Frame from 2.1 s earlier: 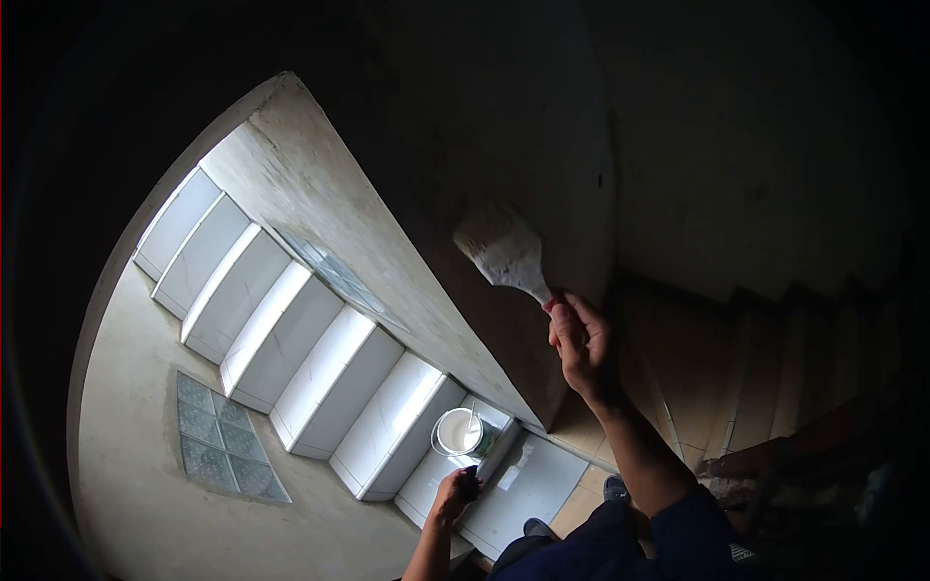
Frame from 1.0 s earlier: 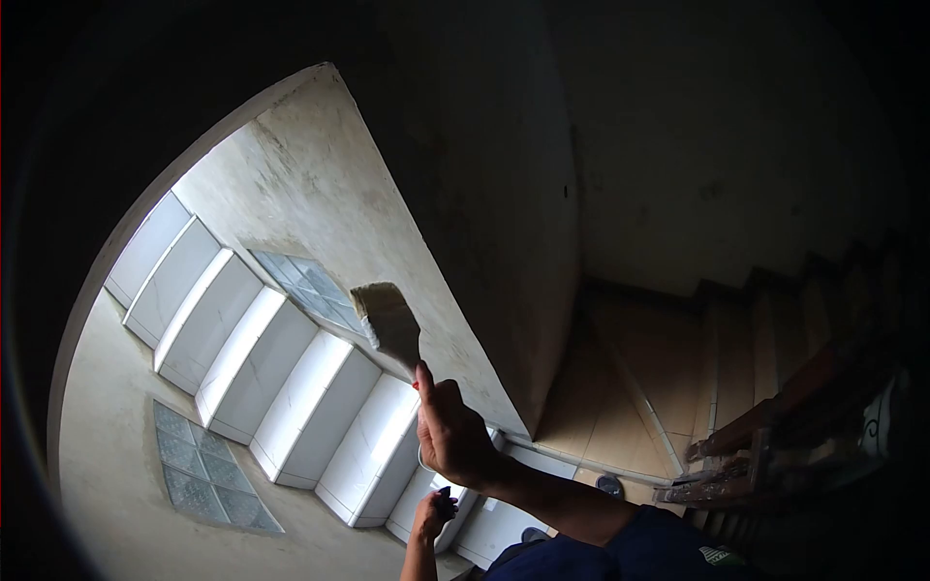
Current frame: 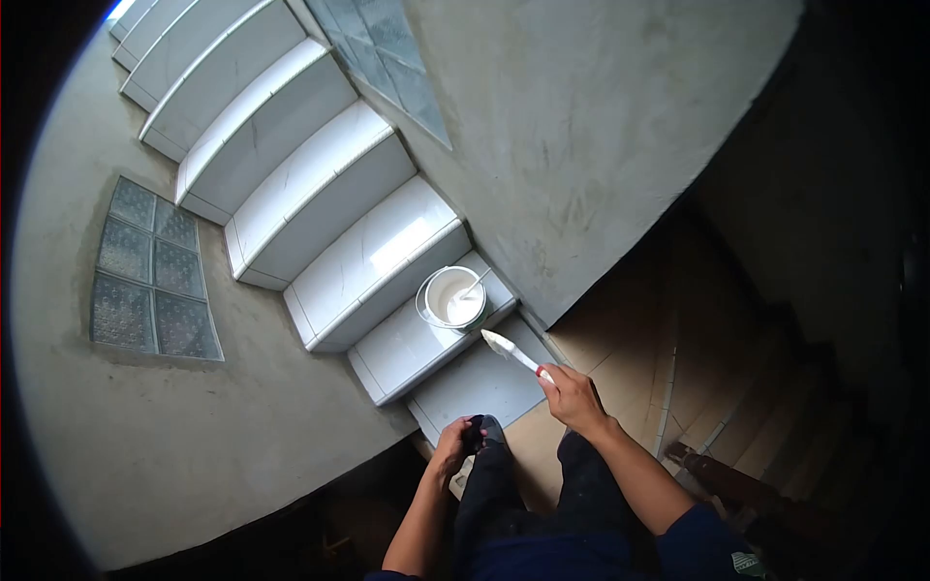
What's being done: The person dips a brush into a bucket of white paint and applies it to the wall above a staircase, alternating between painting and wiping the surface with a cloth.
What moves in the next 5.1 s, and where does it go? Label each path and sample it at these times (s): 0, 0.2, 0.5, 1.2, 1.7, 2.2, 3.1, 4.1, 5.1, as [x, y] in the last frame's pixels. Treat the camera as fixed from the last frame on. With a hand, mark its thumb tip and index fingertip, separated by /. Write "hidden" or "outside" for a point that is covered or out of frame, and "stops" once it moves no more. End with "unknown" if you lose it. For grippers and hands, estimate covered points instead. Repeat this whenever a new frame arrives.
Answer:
wide white paintbrush: [513, 353] [463, 306] [449, 295] [443, 291] [470, 327] [589, 358] [598, 343] [585, 341] [595, 316]
crumpled black cloth: [474, 434] [469, 450] [442, 457] [422, 443] [417, 440] [467, 440] [498, 422] [533, 366] [536, 377]
left hand: [467, 422]/[478, 419] [461, 437]/[473, 433] [436, 449]/[446, 445] [416, 435]/[428, 431] [410, 429]/[422, 425] [463, 427]/[470, 425] [498, 413]/[501, 413] [535, 356]/[534, 356] [538, 366]/[535, 368]
right hand: [544, 378]/[544, 367] [478, 308]/[484, 311] [456, 297]/[459, 294] [453, 294]/[453, 299] [496, 347]/[490, 349] [600, 378]/[594, 378] [604, 360]/[600, 359] [591, 353]/[587, 355] [590, 329]/[590, 331]

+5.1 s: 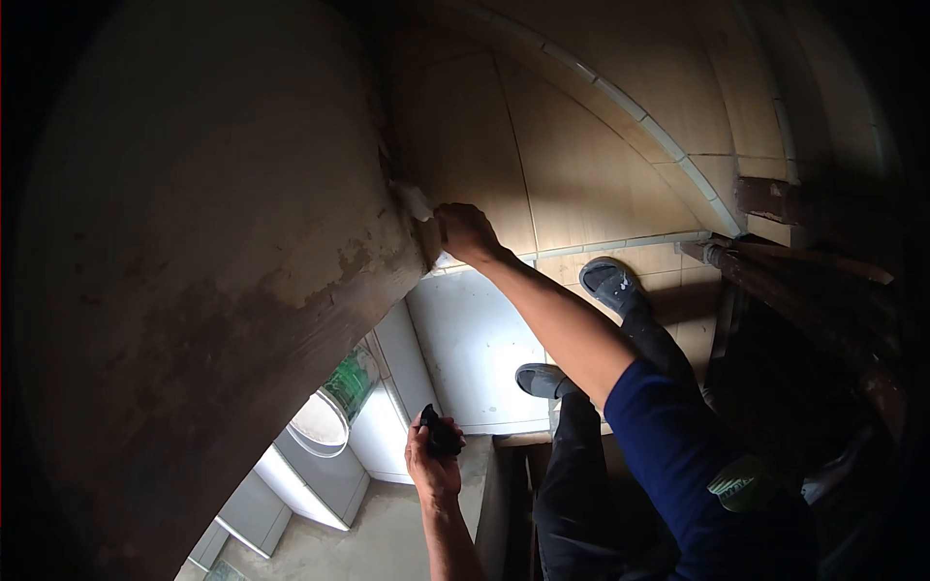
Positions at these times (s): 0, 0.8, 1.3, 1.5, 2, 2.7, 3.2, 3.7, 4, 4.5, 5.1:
wide white paintbrush: [420, 206] [437, 236] [429, 252] [422, 205] [443, 264] [430, 234] [439, 263] [420, 208] [438, 264] [441, 257] [342, 212]
crumpled black cloth: [440, 434] [448, 423] [441, 419] [440, 417] [440, 419] [438, 426] [438, 430] [439, 429] [450, 425] [448, 431] [426, 457]
left hand: [421, 428]/[429, 416] [429, 416]/[437, 403] [423, 412]/[432, 396] [423, 409]/[431, 395] [422, 411]/[430, 396] [421, 420]/[429, 405] [422, 425]/[429, 411] [421, 423]/[429, 407] [431, 422]/[440, 405] [429, 424]/[437, 409] [405, 452]/[414, 433]
right hand: [440, 228]/[444, 226] [465, 257]/[462, 249] [449, 263]/[449, 260] [446, 229]/[445, 229] [464, 279]/[466, 277] [447, 241]/[448, 244] [455, 271]/[457, 274] [436, 223]/[436, 225] [456, 269]/[455, 271] [461, 273]/[461, 275] [411, 208]/[407, 218]

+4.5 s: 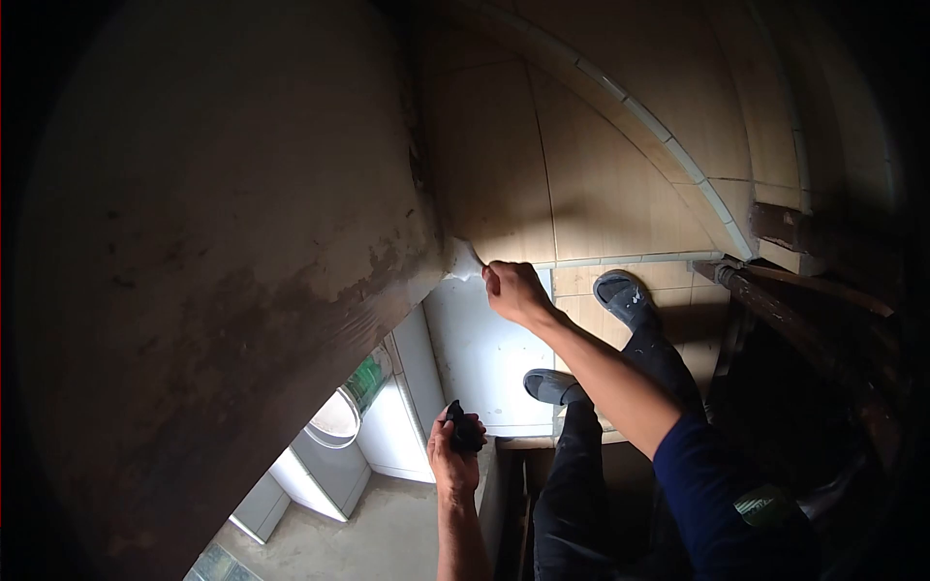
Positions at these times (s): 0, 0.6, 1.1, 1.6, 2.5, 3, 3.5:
wide white paintbrush: [468, 261] [387, 214] [459, 211] [342, 192] hidden [393, 248] [332, 315]
crumpled black cloth: [464, 430] [442, 454] [454, 450] [448, 465] [382, 538] [400, 523] [349, 514]
left hand: [446, 422]/[453, 408] [422, 448]/[431, 430] [435, 444]/[443, 426] [428, 461]/[437, 438] [351, 538]/[354, 511] [370, 522]/[380, 502] [321, 522]/[328, 492]
right hand: [486, 278]/[486, 280] [456, 216]/[449, 225] [474, 210]/[483, 212] [415, 200]/[418, 212] unknown

